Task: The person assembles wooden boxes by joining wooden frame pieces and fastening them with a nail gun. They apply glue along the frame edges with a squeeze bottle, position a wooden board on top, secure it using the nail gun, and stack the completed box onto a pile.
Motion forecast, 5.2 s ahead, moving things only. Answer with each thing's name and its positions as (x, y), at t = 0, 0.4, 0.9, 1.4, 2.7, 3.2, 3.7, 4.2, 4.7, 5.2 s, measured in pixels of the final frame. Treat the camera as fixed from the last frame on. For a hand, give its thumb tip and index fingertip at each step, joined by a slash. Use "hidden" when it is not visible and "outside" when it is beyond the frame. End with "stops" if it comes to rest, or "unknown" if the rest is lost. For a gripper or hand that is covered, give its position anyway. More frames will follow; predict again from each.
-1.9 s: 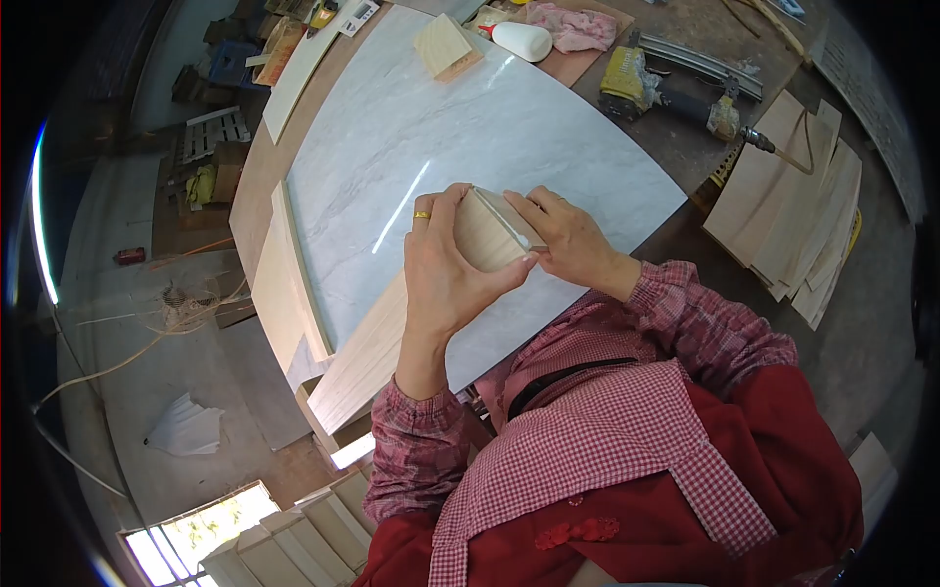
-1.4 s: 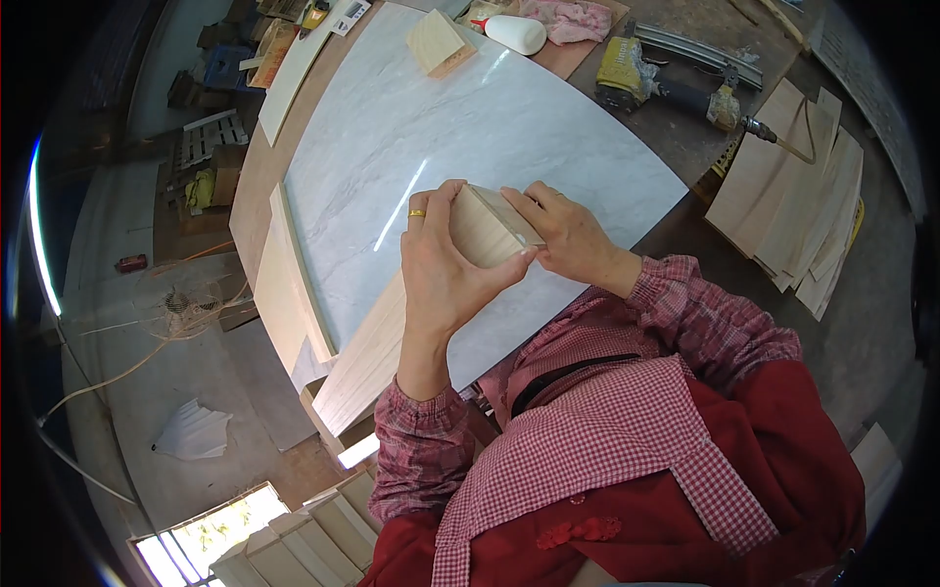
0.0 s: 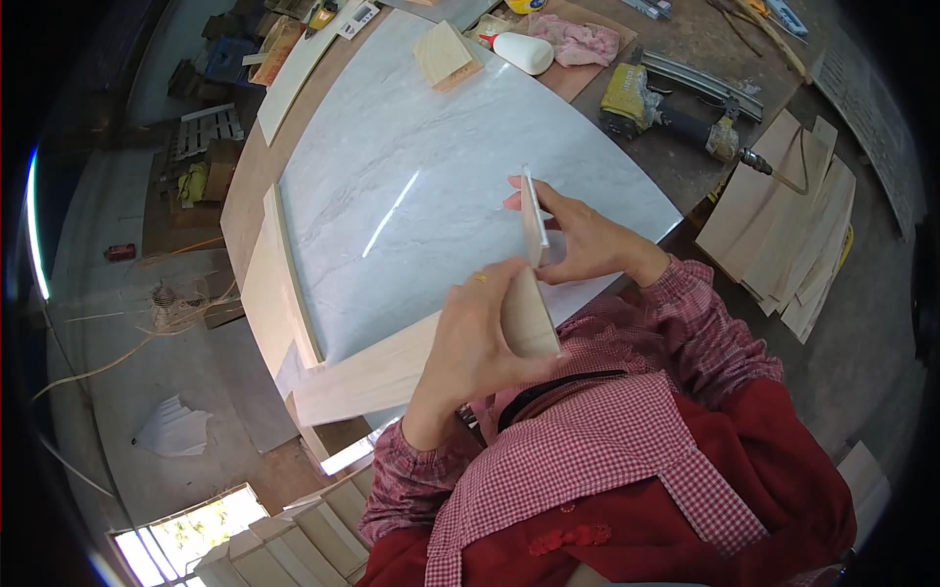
long wooden board with attached end piece: (404, 362) (380, 359) (380, 349) (379, 347) (376, 349) (377, 363) stops
small square wooden end piece: (535, 217) (530, 255) (529, 260) (525, 262) (527, 268) hidden hidden hidden hidden hidden
yellow pneumatic nail gun: (658, 107) (658, 107) (658, 107) (658, 107) (658, 107) (645, 114) (524, 176) (436, 244) (415, 299) (432, 308)
left hand: (556, 353)/(523, 263) (530, 318)/(482, 235) (530, 306)/(485, 223) (528, 305)/(482, 225) (524, 309)/(484, 229) (521, 307)/(466, 239) (534, 320)/(461, 262) (528, 320)/(463, 273) stops
right hand: (543, 275)/(516, 183) (551, 304)/(504, 226) (547, 306)/(499, 229) (546, 302)/(498, 229) (550, 225)/(541, 165) (668, 134)/(659, 90) (582, 200)/(557, 125) (515, 250)/(473, 163) (515, 283)/(451, 201) (543, 290)/(488, 220)

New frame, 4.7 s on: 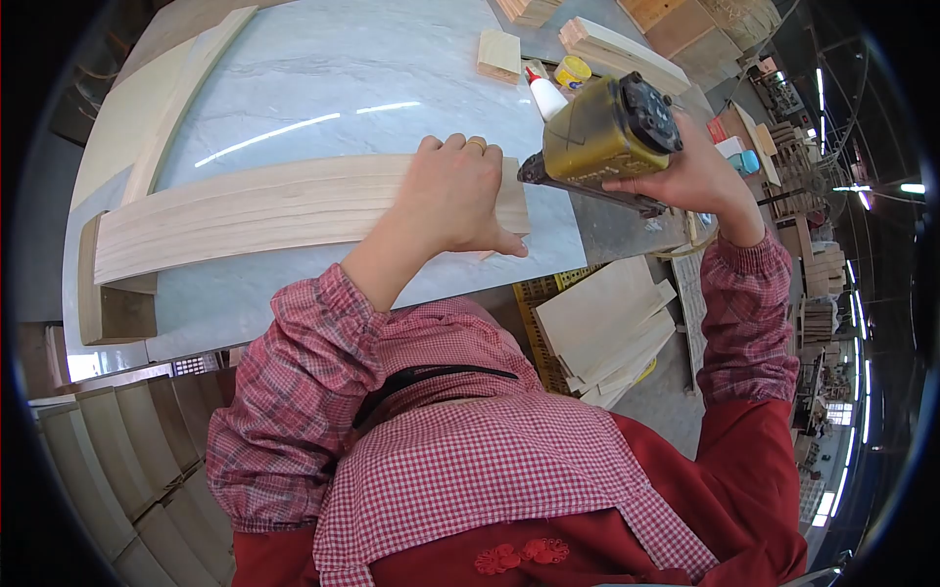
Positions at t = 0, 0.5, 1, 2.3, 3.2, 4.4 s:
long wooden board with attached end piece: (294, 204) (297, 202) (307, 200) (366, 232) (361, 227) (334, 252)
small square wooden end piece: hidden hidden (508, 242) (525, 232) (561, 210) (576, 189)
yellow pneumatic nail gun: (609, 136) (609, 151) (624, 188) (612, 192) stops
white glue bottle with red nozzle: (546, 97) (546, 97) (546, 97) (546, 97) (653, 98) (190, 253)
left hand: (516, 241)/(482, 175) (515, 242)/(483, 175) (504, 236)/(485, 173) (427, 255)/(421, 217) (458, 244)/(447, 191) (367, 259)/(335, 206)
right hand: (610, 188)/(614, 120) (612, 206)/(610, 147) (625, 252)/(628, 169) (620, 214)/(624, 185) (656, 111)/(666, 105) (201, 286)/(171, 215)

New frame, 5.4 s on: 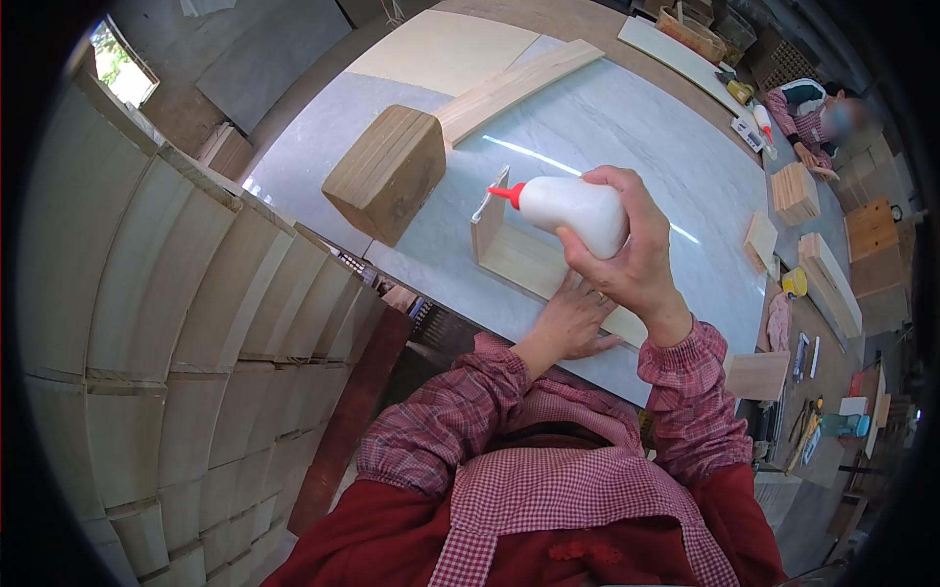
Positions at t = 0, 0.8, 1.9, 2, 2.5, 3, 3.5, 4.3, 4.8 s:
long wooden board with attached end piece: (599, 298) (636, 294) hidden hidden (668, 320) (653, 298) stops
small square wooden end piece: (756, 376) (766, 355) hidden hidden (780, 375) (771, 370) stops
white glue bottle with red nozzle: (571, 211) (826, 419) (821, 373) (819, 382) (801, 325) (787, 294) stops
long plain wooden board: (517, 85) (517, 85) (517, 85) (517, 85) (517, 85) (517, 85) (528, 80) (640, 12) (704, 86)
left hand: (617, 338)/(620, 289) (585, 299)/(597, 250) unknown
right hand: (567, 237)/(587, 177) (831, 436)/(844, 415) (824, 380)/(836, 368) (824, 384)/(836, 371) (800, 330)/(810, 335) (796, 321)/(793, 327) (793, 404)/(788, 416) (819, 372)/(817, 371) (844, 359)/(847, 348)

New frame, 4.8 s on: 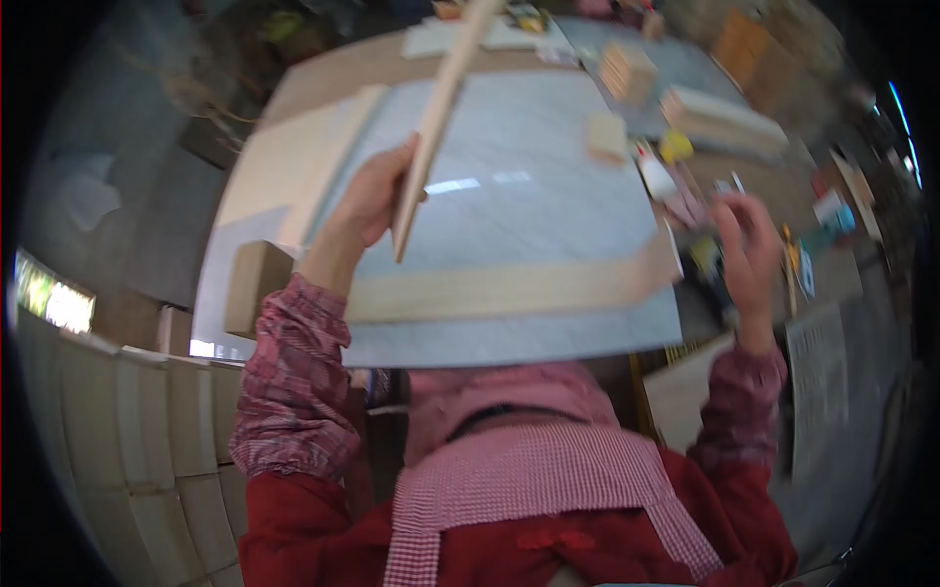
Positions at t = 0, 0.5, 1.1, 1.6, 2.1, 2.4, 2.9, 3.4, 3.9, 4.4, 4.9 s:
long wooden board with attached end piece: (477, 291) (477, 291) (477, 291) (477, 291) (477, 291) (477, 291) (477, 291) (516, 320) (553, 309) stops
small square wooden end piece: (652, 266) (652, 266) (652, 266) (652, 266) (652, 266) (665, 274) (681, 284) (613, 282) (595, 285) (601, 290) hidden
long plain wooden board: (445, 95) (526, 203) (562, 191) (558, 202) (474, 277) (463, 200) (444, 227) (444, 252) (471, 260) (480, 257) (458, 272)
left hand: (407, 140)/(431, 163) (501, 267)/(508, 278) (554, 295)/(558, 293) (594, 378)/(600, 359) (648, 372)/(678, 332) (661, 363)/(676, 335) (653, 344)/(652, 289) (622, 298)/(611, 237) (624, 303)/(620, 241) (631, 305)/(626, 243) (620, 308)/(615, 243)
right hand: (719, 218)/(716, 204) (685, 315)/(686, 295) (607, 345)/(607, 325) (664, 343)/(652, 326) (634, 381)/(656, 358) (674, 358)/(667, 336) (672, 327)/(683, 299) (604, 308)/(613, 277) (596, 310)/(610, 266) (600, 312)/(616, 268) (597, 314)/(604, 278)

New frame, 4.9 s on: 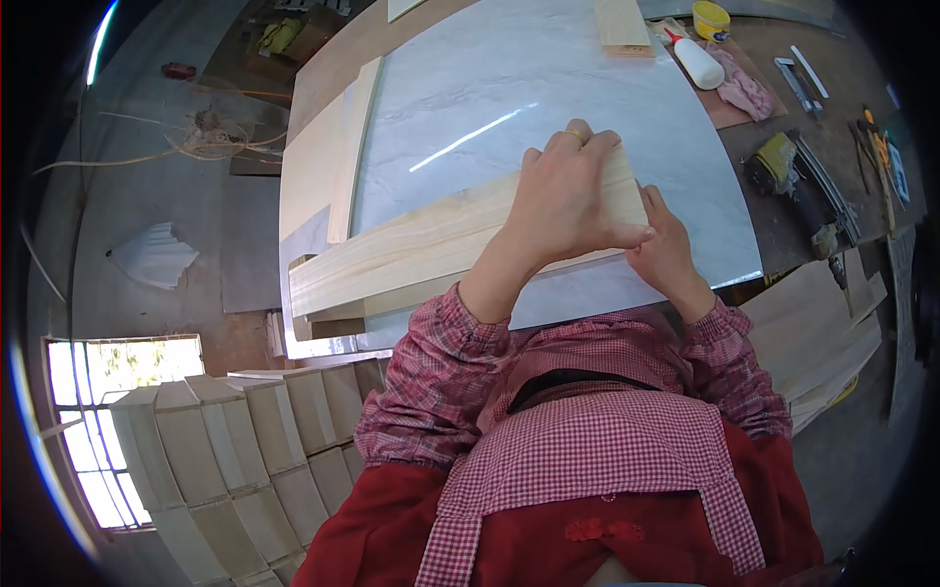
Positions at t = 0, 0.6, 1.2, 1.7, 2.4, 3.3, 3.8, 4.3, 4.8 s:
small square wooden end piece: hidden hidden (639, 198) (647, 200) hidden (620, 247) stops
yellow pneumatic nail gun: (793, 179) (793, 179) (793, 179) (793, 179) (781, 171) (713, 194) (700, 172) (676, 141) (653, 94)
long plain wooden board: (448, 235) (456, 230) (454, 224) (463, 219) (445, 235) (436, 241) stops
left hand: (636, 233)/(607, 147) (635, 229)/(607, 141) (630, 224)/(605, 143) (628, 228)/(609, 146) (632, 225)/(607, 145) (609, 218)/(586, 155) (612, 219)/(581, 170) stops
right hand: (628, 232)/(625, 186) (629, 232)/(638, 180) (631, 249)/(645, 210) (655, 219)/(643, 154) (789, 202)/(802, 161) (733, 269)/(722, 165) (721, 238)/(709, 150) (702, 213)/(689, 117) (686, 159)/(670, 74)

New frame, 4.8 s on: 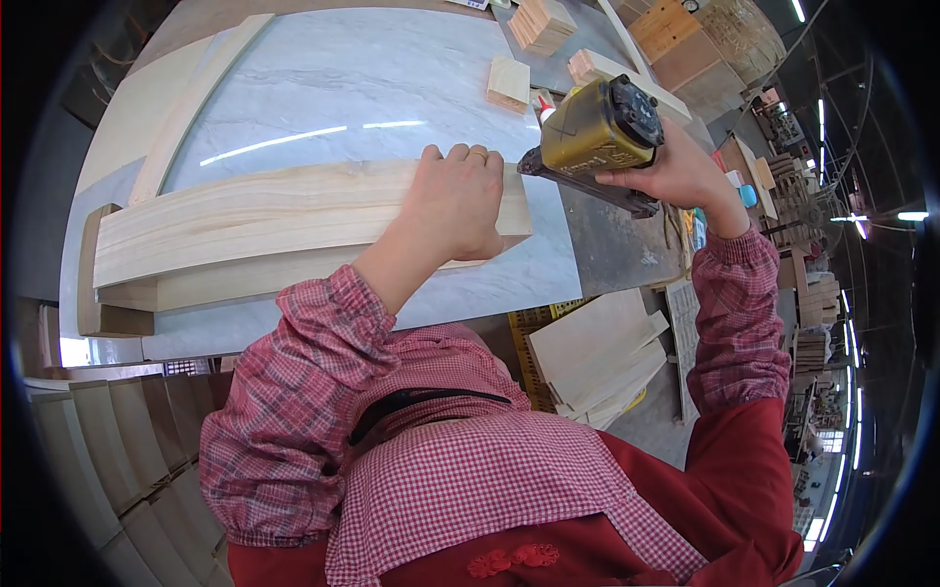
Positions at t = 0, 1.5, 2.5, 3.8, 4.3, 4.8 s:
long wooden board with attached end piece: (279, 273) (384, 319) (324, 350) (426, 315) (335, 346) (328, 348)
small square wooden end piece: (508, 242) (576, 295) (487, 364) (598, 316) (478, 353) (465, 357)
yellow pneumatic nail gun: (599, 134) (707, 202) (424, 128) (737, 269) (711, 247) (713, 247)
long plain wooden board: (301, 208) (407, 239) (349, 276) (441, 255) (365, 279) (356, 279)
left hand: (506, 223)/(483, 174) (318, 289)/(273, 172) (259, 332)/(241, 222) (298, 316)/(290, 207) (276, 341)/(267, 236) (277, 340)/(265, 234)
right hand: (604, 181)/(608, 127) (704, 236)/(713, 209) (460, 183)/(441, 126) (732, 285)/(737, 271) (708, 276)/(715, 275) (710, 276)/(718, 275)

